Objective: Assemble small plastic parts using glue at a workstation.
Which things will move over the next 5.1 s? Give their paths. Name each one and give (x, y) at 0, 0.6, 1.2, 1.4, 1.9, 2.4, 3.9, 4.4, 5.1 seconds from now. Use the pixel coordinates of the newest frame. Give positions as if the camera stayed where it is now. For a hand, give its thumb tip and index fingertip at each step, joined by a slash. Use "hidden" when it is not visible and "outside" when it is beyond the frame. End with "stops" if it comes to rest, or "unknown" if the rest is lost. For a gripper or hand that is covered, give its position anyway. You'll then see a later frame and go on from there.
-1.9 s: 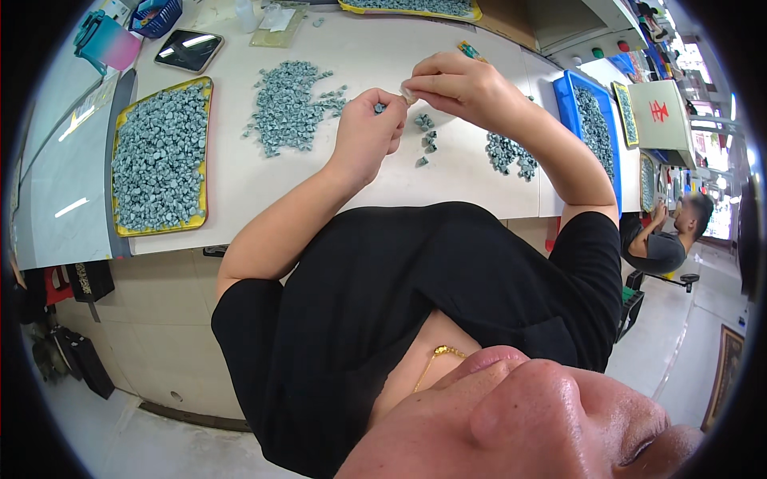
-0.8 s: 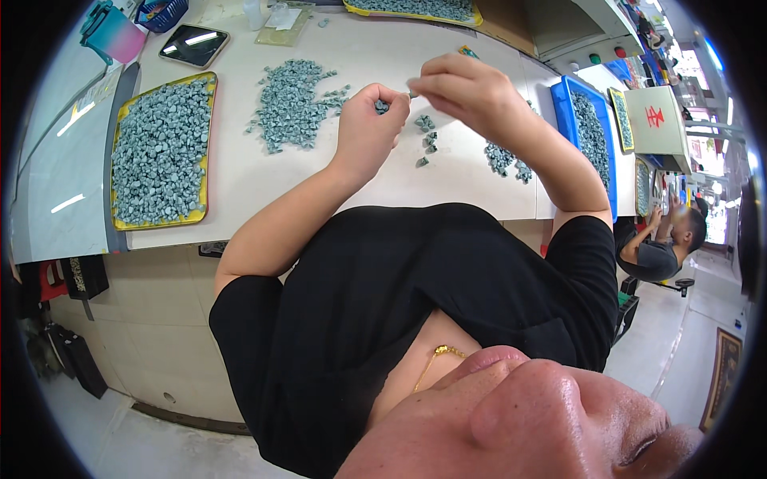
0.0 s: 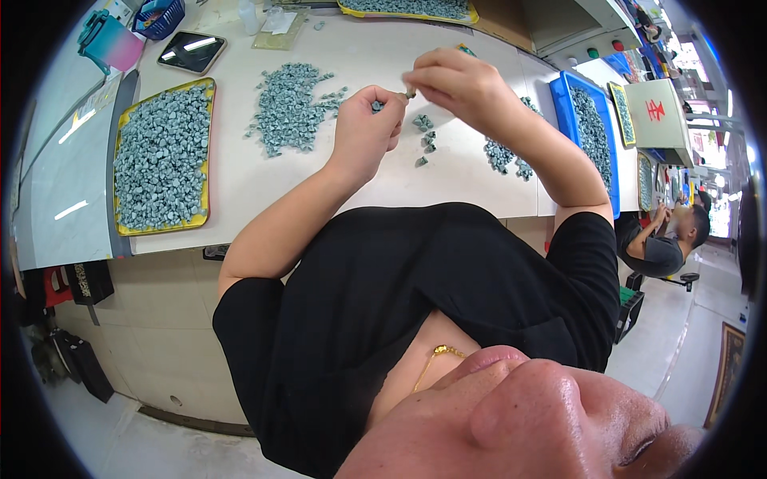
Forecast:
small beige scrap of wiping material: (410, 90) (414, 86) (453, 55) (432, 64) (432, 64) (432, 64) (428, 58) (415, 104) (418, 97)
handful of small grey-green plastic parts: (376, 107) (375, 103) (389, 111) (386, 110) (401, 135) (404, 138) (385, 108) (387, 113) (389, 117)
left hand: (404, 101)/(400, 108) (403, 96)/(401, 104) (416, 104)/(414, 110) (413, 103)/(416, 108) (419, 105)/(423, 117) (420, 113)/(428, 122) (411, 104)/(414, 112) (414, 106)/(413, 112) (416, 108)/(408, 112)
right hand: (423, 88)/(413, 78) (431, 83)/(420, 73) (461, 45)/(454, 39) (470, 56)/(461, 44) (440, 110)/(435, 101) (441, 118)/(440, 111) (437, 63)/(428, 56) (438, 104)/(420, 94) (446, 111)/(429, 93)

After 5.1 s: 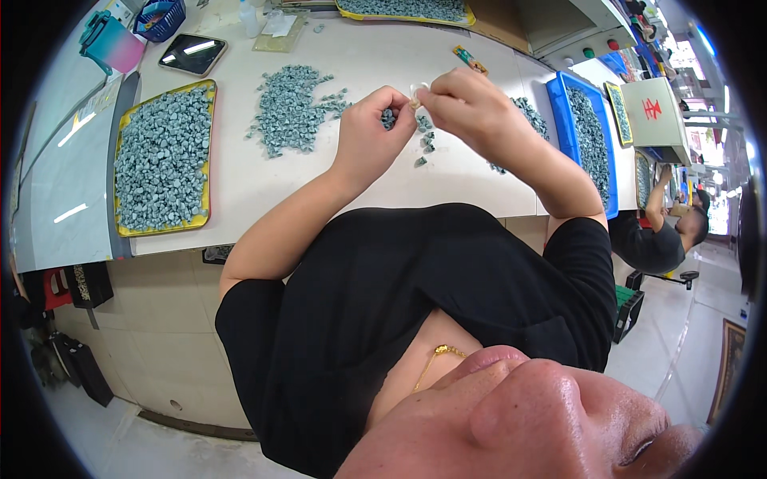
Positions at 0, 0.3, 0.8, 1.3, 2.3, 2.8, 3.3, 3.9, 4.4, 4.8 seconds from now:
white glue bottle with blue nozzle: (455, 101) (455, 101) (455, 101) (455, 101) (455, 101) (455, 101) (455, 101) (463, 106) (465, 126) (461, 127)
small beige scrap of wiping material: (416, 97) (420, 90) (452, 64) (434, 76) (402, 56) stops
handful of small grey-green plastic parts: (388, 117) (387, 118) (388, 123) (386, 125) (394, 123) (396, 124) (391, 132) (400, 133) (396, 132) (398, 138)
small grey-green plastic part: hidden hidden (415, 90) (414, 90) (428, 113) hidden hidden hidden hidden hidden
left hand: (415, 108)/(407, 112) (414, 108)/(406, 111) (406, 96)/(408, 108) (402, 95)/(404, 109) (420, 117)/(419, 127) (420, 122)/(416, 131) (409, 138)/(408, 144) (409, 109)/(421, 126) (397, 103)/(399, 133) (412, 113)/(423, 125)
right hand: (444, 110)/(427, 93) (447, 106)/(430, 88) (465, 78)/(459, 66) (450, 85)/(444, 74) (438, 125)/(430, 111) (460, 124)/(454, 110) (489, 117)/(489, 106) (445, 111)/(453, 102) (447, 135)/(456, 112) (442, 138)/(454, 112)

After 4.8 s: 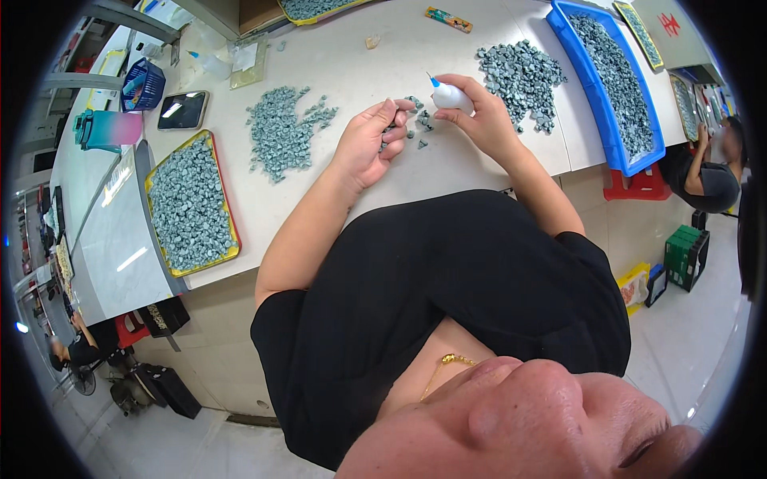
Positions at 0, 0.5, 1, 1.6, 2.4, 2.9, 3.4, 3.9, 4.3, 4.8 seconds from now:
white glue bottle with blue nozzle: (451, 98) (453, 98) (456, 98) (453, 96) (445, 95) (441, 92) (437, 89) (427, 63) stops
left hand: (394, 100)/(411, 108) (389, 98)/(398, 113) (387, 98)/(400, 105) (381, 97)/(389, 110) stops
right hand: (436, 115)/(441, 83) (439, 113)/(450, 84) (448, 114)/(452, 85) (451, 108)/(456, 82) (458, 99)/(452, 79) (464, 87)/(448, 75) (466, 84)/(446, 72) (426, 73)/(428, 52) (496, 72)/(483, 63) (485, 63)/(480, 56)

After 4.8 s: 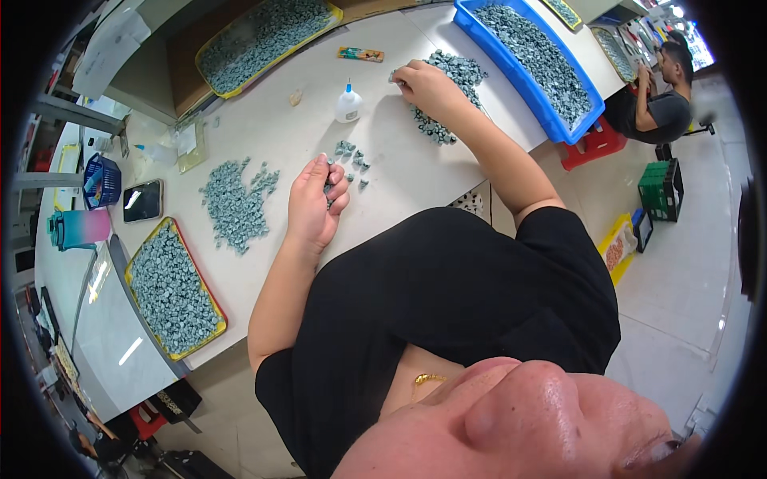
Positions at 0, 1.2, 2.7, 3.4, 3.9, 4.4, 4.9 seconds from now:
handful of small grey-green plastic parts: (327, 189) (335, 186) (323, 181) stops
small grey-green plastic part: (393, 77) (339, 158) (343, 153) (340, 154) (341, 155) stops
left hand: (322, 158)/(329, 166) (328, 155)/(339, 169) (334, 162)/(344, 168) (331, 162)/(338, 168) (336, 162)/(343, 166) stops
right hand: (403, 85)/(398, 80) (350, 167)/(344, 158) (352, 157)/(356, 149) (354, 159)/(348, 151) (350, 159)/(343, 154) (356, 165)/(346, 153) (355, 163)/(347, 154)

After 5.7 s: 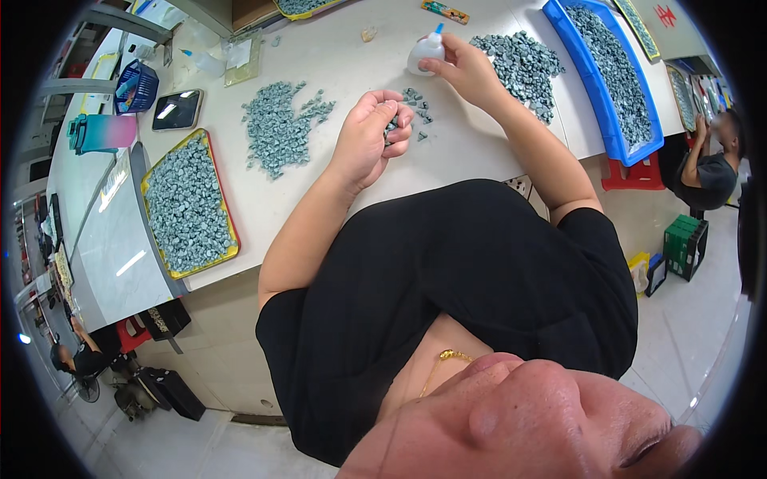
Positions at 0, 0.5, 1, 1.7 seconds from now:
white glue bottle with blue nozzle: (427, 54) (457, 80) (449, 85) (454, 80)
left hand: (396, 104)/(407, 95) (391, 93)/(409, 93) (386, 91)/(405, 95) (380, 89)/(398, 85)
right hand: (424, 64)/(425, 46) (445, 92)/(447, 68) (439, 100)/(439, 74) (454, 91)/(451, 64)

